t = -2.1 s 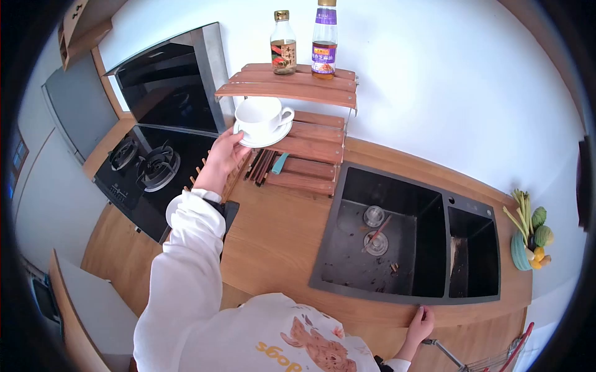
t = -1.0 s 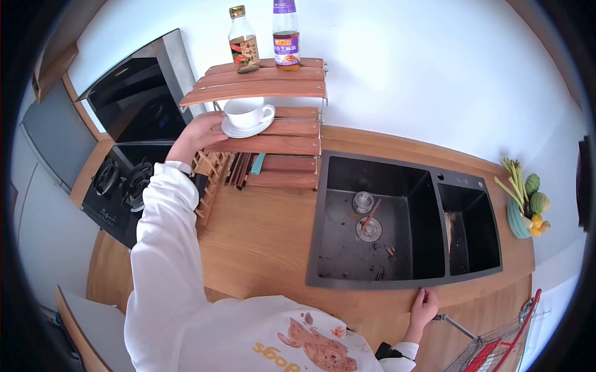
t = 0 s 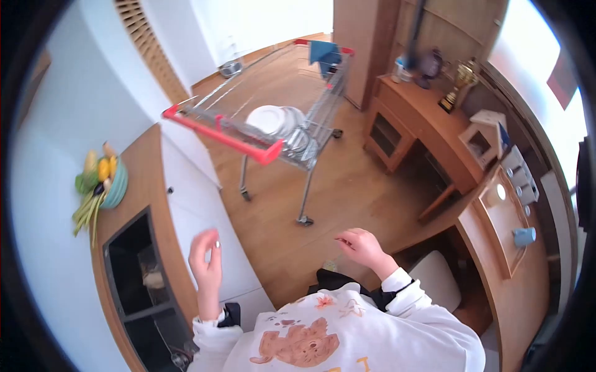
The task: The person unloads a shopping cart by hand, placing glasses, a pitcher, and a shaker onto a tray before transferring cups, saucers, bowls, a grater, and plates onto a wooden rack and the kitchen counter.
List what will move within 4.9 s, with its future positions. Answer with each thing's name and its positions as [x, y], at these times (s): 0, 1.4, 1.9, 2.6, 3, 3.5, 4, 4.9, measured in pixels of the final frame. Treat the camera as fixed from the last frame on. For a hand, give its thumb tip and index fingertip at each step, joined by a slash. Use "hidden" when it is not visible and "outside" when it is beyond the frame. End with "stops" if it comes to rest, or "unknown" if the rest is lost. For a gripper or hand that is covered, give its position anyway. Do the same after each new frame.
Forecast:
stack of bowls with teal bottom bowl: [298, 142] [298, 142] [298, 142] [295, 143] [296, 145] [290, 124] [271, 81] [347, 210]
left hand: [216, 245]/[213, 234] [249, 149]/[237, 131] [246, 148]/[221, 144] [245, 154]/[225, 155] [244, 153]/[225, 155] [244, 152]/[225, 152] [252, 136]/[228, 131] [377, 218]/[354, 252]
right hand: [341, 242]/[340, 239] [341, 117]/[340, 117] [281, 76]/[279, 78] [299, 133]/[303, 135] [301, 134]/[300, 138] [295, 113]/[294, 118] [282, 71]/[277, 77] [331, 186]/[331, 195]

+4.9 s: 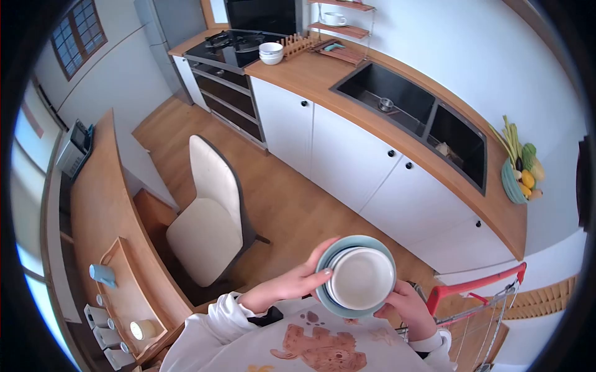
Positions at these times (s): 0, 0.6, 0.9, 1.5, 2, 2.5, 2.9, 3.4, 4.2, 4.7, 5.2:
white cup with saucer: [333, 19] [333, 19] [333, 19] [333, 19] [333, 19] [333, 19] [332, 20] [332, 23] [344, 54] [343, 167] [248, 253]
stack of bowls with teal bottom bowl: [357, 277] [296, 164] [306, 106] [307, 71] [297, 63] [300, 57] [300, 57] [300, 57] [300, 57] hidden hidden
left hand: [334, 272]/[336, 241] [271, 151]/[267, 146] [287, 94]/[281, 94] [292, 63]/[294, 69] [285, 55]/[286, 57] [277, 63]/[284, 61] [306, 20]/[310, 21] [323, 23]/[323, 26] [329, 46]/[333, 49] [348, 146]/[363, 164] [281, 250]/[272, 269]
right hand: [380, 293]/[373, 289] [322, 170]/[316, 175] [325, 108]/[321, 114] [317, 67]/[314, 71] [308, 61]/[307, 66] [318, 56]/[319, 57] [338, 16]/[348, 20] [337, 15]/[344, 20] [351, 57]/[358, 61] [315, 167]/[331, 188] [211, 256]/[226, 260]

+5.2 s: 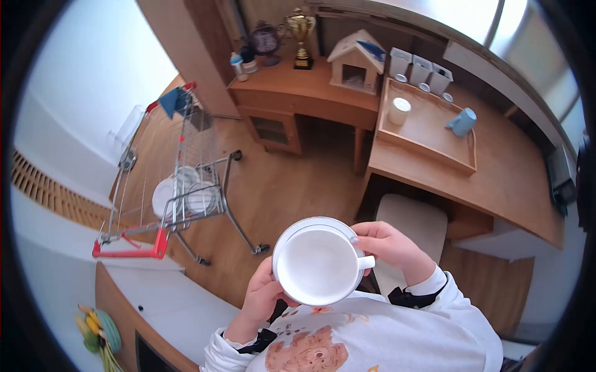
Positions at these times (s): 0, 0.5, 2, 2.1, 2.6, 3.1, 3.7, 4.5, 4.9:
white cup with saucer: [318, 263] [300, 180] [430, 124] stops
left hand: [283, 279]/[289, 256] [248, 180]/[261, 174] [310, 105]/[310, 106] [307, 107]/[308, 107] [292, 112]/[293, 112] [271, 114]/[273, 113] [180, 156]/[177, 153] [149, 173]/[145, 171] [142, 146]/[140, 147]
right hand: [351, 239]/[338, 244] [325, 178]/[317, 180] [447, 126]/[448, 131] [461, 118]/[465, 120] [463, 113]/[468, 102] [463, 89]/[463, 78] [281, 42]/[280, 40] [171, 94]/[171, 95] [180, 99]/[178, 100]

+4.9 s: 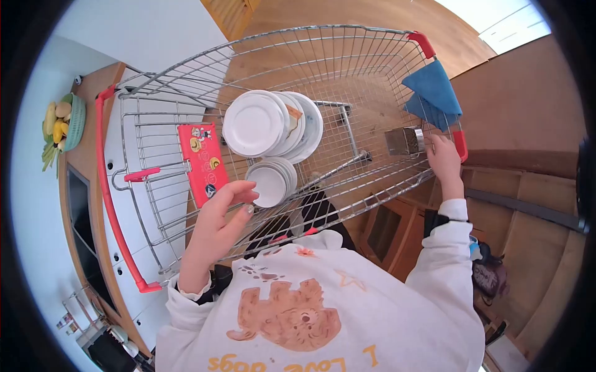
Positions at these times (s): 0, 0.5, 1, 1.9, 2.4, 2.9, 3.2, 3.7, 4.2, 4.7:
metal box grater: [405, 141] [406, 141] [178, 10] [181, 343] [124, 317] [88, 327] [75, 312] [70, 295] [84, 315] [112, 362]
left hand: [246, 212]/[251, 185] [225, 232]/[223, 207] [171, 325]/[161, 314] [176, 370]/[164, 369] [121, 340]/[118, 338] [81, 337]/[80, 335] [64, 317]/[68, 318] [61, 299]/[66, 302] [80, 326]/[81, 328] [106, 366]/[108, 369]
right hand: [431, 147]/[430, 140] [410, 133]/[413, 134] [176, 177]/[71, 148] [175, 360]/[170, 361] [114, 332]/[110, 332] [108, 272]/[99, 269] [110, 269]/[101, 266] [107, 269]/[101, 265] [106, 267]/[102, 262] [112, 268]/[104, 262]

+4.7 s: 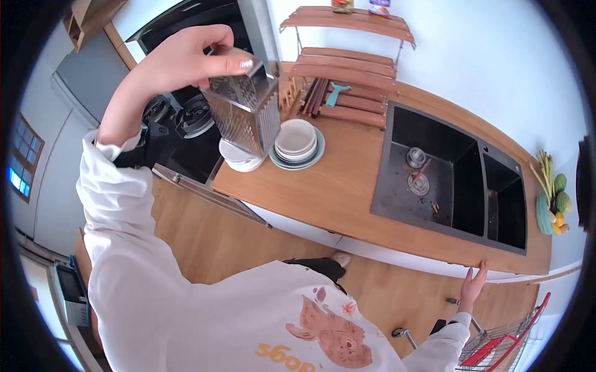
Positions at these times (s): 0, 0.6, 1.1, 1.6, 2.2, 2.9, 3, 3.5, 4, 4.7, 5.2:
metal box grater: [244, 107] [243, 28] [275, 52] [285, 57] stops
left hand: [247, 64]/[217, 61] [235, 13]/[223, 24] [273, 35]/[261, 42] [286, 32]/[280, 34] [260, 58]/[269, 50] [229, 137]/[235, 135] [229, 137]/[236, 136] [254, 51]/[251, 21] [300, 30]/[298, 11] [297, 29]/[297, 8] [293, 29]/[296, 8]
right hand: [472, 271]/[483, 261] [412, 289]/[421, 285] [368, 299]/[375, 298] [359, 297]/[366, 296] [366, 221]/[373, 211] [310, 170]/[322, 165] [310, 161]/[319, 159] [311, 159]/[314, 162] stops

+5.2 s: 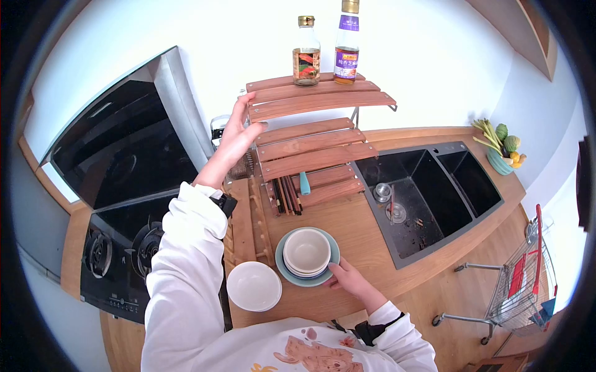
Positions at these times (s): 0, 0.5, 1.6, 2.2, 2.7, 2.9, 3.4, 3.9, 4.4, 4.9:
stack of bowls with teal bottom bowl: [307, 255] [307, 255] [307, 255] [307, 255] [307, 255] [307, 255] [314, 255] [345, 168] [337, 127] [330, 123]
left hand: [264, 125]/[255, 93] [260, 128]/[255, 94] [288, 188]/[272, 143] [269, 172]/[275, 143] [245, 209]/[252, 177] [223, 246]/[228, 220] [224, 282]/[232, 280] [229, 281]/[238, 278] [233, 283]/[242, 275] [245, 302]/[248, 273]
right hand: [329, 263]/[327, 259] [330, 263]/[327, 260] [368, 108]/[374, 79] [365, 107]/[367, 82] [358, 219]/[359, 203] [336, 257]/[333, 256] [340, 259]/[335, 260] [379, 180]/[367, 188] [365, 137]/[354, 143] [354, 124]/[345, 137]

